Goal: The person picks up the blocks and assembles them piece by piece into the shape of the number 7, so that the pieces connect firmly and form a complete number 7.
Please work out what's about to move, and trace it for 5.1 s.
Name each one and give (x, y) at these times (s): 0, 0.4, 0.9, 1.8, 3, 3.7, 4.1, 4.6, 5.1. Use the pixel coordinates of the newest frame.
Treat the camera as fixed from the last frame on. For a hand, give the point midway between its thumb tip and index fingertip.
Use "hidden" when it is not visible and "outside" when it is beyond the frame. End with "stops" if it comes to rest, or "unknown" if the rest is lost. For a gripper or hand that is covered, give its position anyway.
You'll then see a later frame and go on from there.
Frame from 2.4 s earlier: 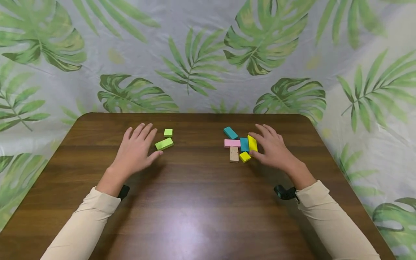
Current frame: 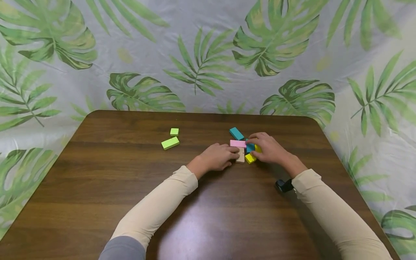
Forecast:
natural wood block: (240, 155) (236, 158) (233, 159) (226, 160) (224, 161) (221, 164) (219, 165) (214, 167) (211, 169)
left hand: (237, 161) (233, 162) (233, 161) (226, 162) (224, 162) (222, 164) (219, 165) (214, 166) (211, 168)
right hand: (250, 147) (245, 146) (241, 146) (241, 145) (240, 142) stops

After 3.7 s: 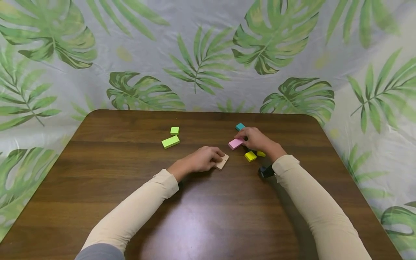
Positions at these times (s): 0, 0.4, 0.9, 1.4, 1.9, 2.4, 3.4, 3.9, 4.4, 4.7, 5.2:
natural wood block: (222, 162) (219, 163) (215, 166) (211, 167) (207, 170) (206, 172) (206, 175) stops
pink block: (236, 143) (236, 143) (236, 143) (235, 143) (229, 146) (223, 150) (213, 160) stops
left hand: (222, 162) (220, 163) (214, 165) (211, 167) (207, 171) (206, 172) (207, 176) (208, 177) (211, 171) stops
right hand: (241, 140) (241, 140) (239, 139) (239, 139) (233, 142) (226, 146) (217, 156) stops

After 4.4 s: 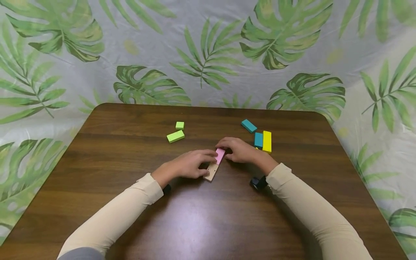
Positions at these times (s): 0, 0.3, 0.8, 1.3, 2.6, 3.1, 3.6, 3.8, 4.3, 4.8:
right hand: (222, 151) (223, 152) (222, 152) (221, 153) (221, 155) (224, 155) (246, 141) (254, 140) (259, 140) (260, 140)

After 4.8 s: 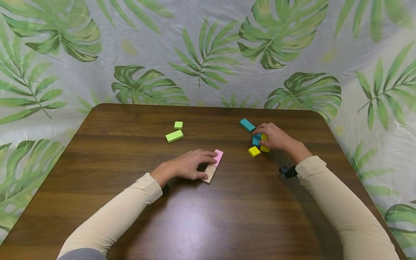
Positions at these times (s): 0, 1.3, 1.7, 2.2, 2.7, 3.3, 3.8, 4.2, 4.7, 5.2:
teal block: (257, 139) (247, 140) (243, 141) (237, 140) (227, 143) (223, 147) stops
right hand: (258, 138) (249, 139) (245, 140) (239, 140) (229, 142) (225, 145) stops

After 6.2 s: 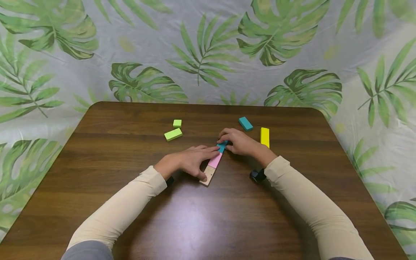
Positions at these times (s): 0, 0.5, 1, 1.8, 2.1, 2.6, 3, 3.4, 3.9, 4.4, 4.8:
right hand: (224, 145) (224, 146) (224, 146) (224, 145) (223, 146) (224, 145) (228, 137) (243, 127) (247, 124) stops

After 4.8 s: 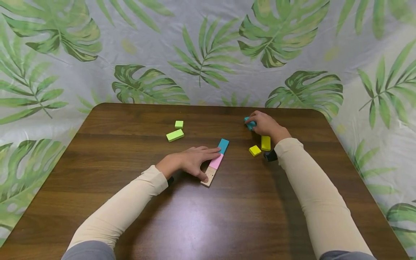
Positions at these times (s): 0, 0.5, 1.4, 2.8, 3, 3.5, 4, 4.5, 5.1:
teal block: (250, 123) (267, 120) (284, 124) stops
long yellow block: (266, 142) (266, 142) (266, 142) (267, 140) (266, 140) (262, 137) (259, 135) (255, 132) (251, 129)
right hand: (251, 125) (267, 123) (283, 126) (269, 139) (269, 139) (265, 135) (262, 133) (259, 130) (254, 127)

